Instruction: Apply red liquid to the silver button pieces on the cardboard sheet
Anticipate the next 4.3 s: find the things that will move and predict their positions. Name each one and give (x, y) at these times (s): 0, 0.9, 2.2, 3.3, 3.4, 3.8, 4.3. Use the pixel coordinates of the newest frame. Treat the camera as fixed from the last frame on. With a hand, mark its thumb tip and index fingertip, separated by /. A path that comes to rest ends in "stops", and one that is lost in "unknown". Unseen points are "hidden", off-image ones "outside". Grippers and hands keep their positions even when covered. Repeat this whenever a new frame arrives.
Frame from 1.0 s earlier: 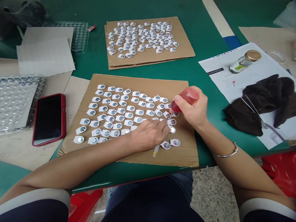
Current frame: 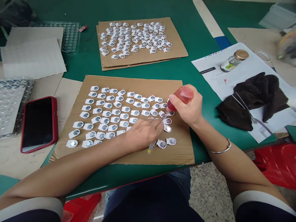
metal tweezers with yellow end: (153, 144) (149, 131) (147, 122) (146, 118) stops
left hand: (157, 127)/(159, 129) (155, 124)/(159, 126) (157, 120)/(160, 121) (158, 118)/(159, 119) stops
right hand: (168, 97)/(176, 95) (167, 100)/(175, 98) (169, 102)/(177, 98) (167, 103)/(175, 100) stops

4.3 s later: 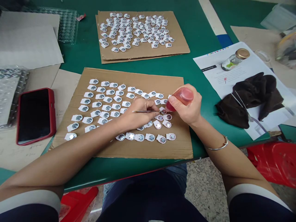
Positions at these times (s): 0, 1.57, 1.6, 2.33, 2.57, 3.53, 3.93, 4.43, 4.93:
red squeeze bottle: (181, 97) (212, 79) (212, 78) (209, 79) (207, 80) (210, 77) (220, 75) stops
metal tweezers with yellow end: (146, 112) hidden hidden (41, 88) (34, 88) (32, 83) (152, 102) (151, 103) (152, 106)
right hand: (168, 99)/(175, 96) (240, 61)/(210, 76) (240, 61)/(210, 76) (228, 66)/(205, 77) (227, 65)/(201, 78) (233, 63)/(207, 75) (245, 58)/(217, 73) (245, 55)/(218, 72) (241, 59)/(220, 73)

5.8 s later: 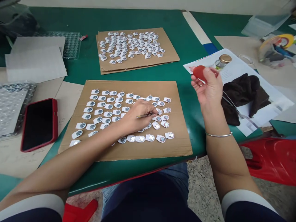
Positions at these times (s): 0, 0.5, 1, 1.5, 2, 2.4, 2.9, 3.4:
red squeeze bottle: (203, 73) (186, 86) stops
dark brown cloth: (244, 95) (244, 95) (236, 95) (224, 100) (211, 104) (209, 104) (209, 105) (217, 100)
right hand: (205, 69)/(205, 69) (229, 86)/(227, 87) (211, 112)/(214, 110) (192, 116)/(193, 117) (171, 116)/(168, 114) (167, 115)/(164, 114) (168, 114)/(163, 115) (201, 109)/(198, 107)

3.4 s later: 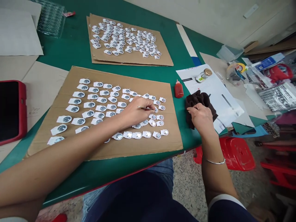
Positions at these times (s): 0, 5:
metal tweezers with yellow end: (146, 109) (44, 97)
dark brown cloth: (200, 105) (198, 111)
left hand: (152, 111)/(155, 112) (84, 95)/(80, 88)
right hand: (190, 110)/(187, 109) (160, 112)/(164, 115)

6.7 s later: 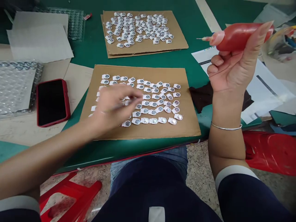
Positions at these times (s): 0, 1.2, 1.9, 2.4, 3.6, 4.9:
red squeeze bottle: (240, 37) (182, 101) (174, 105) (174, 105) (174, 104) (181, 109)
metal tweezers with yellow end: hidden (149, 151) (153, 156) (153, 156) (152, 155) (151, 152)
left hand: (142, 100)/(143, 96) (161, 131)/(158, 134) (162, 135)/(158, 138) (162, 135)/(158, 138) (162, 134)/(159, 137) (161, 132)/(156, 137)
right hand: (278, 20)/(227, 40) (172, 103)/(173, 102) (163, 107)/(167, 106) (164, 108)/(166, 107) (164, 106)/(167, 105) (168, 111)/(174, 108)

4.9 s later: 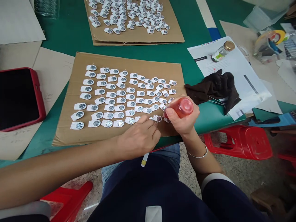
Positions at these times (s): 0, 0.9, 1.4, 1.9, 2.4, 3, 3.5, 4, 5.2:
red squeeze bottle: (180, 109) (185, 114) (185, 116) (185, 117) (185, 116) (181, 116) (204, 106) (185, 105) (162, 110)
metal tweezers with yellow end: (147, 155) (145, 153) (142, 140) (140, 130) (141, 128) (141, 125) (139, 120) (130, 152) (138, 164)
left hand: (158, 133)/(152, 138) (157, 132)/(152, 136) (152, 127)/(151, 132) (154, 125)/(156, 128) (153, 125)/(155, 128) (152, 124)/(154, 127) (154, 120)/(156, 121) (145, 134)/(147, 134) (148, 140)/(145, 141)
right hand: (165, 110)/(171, 107) (174, 113)/(177, 110) (173, 115)/(178, 112) (174, 116)/(177, 113) (175, 115)/(176, 113) (171, 115)/(174, 114) (221, 99)/(198, 100) (188, 102)/(179, 98) (152, 109)/(155, 108)

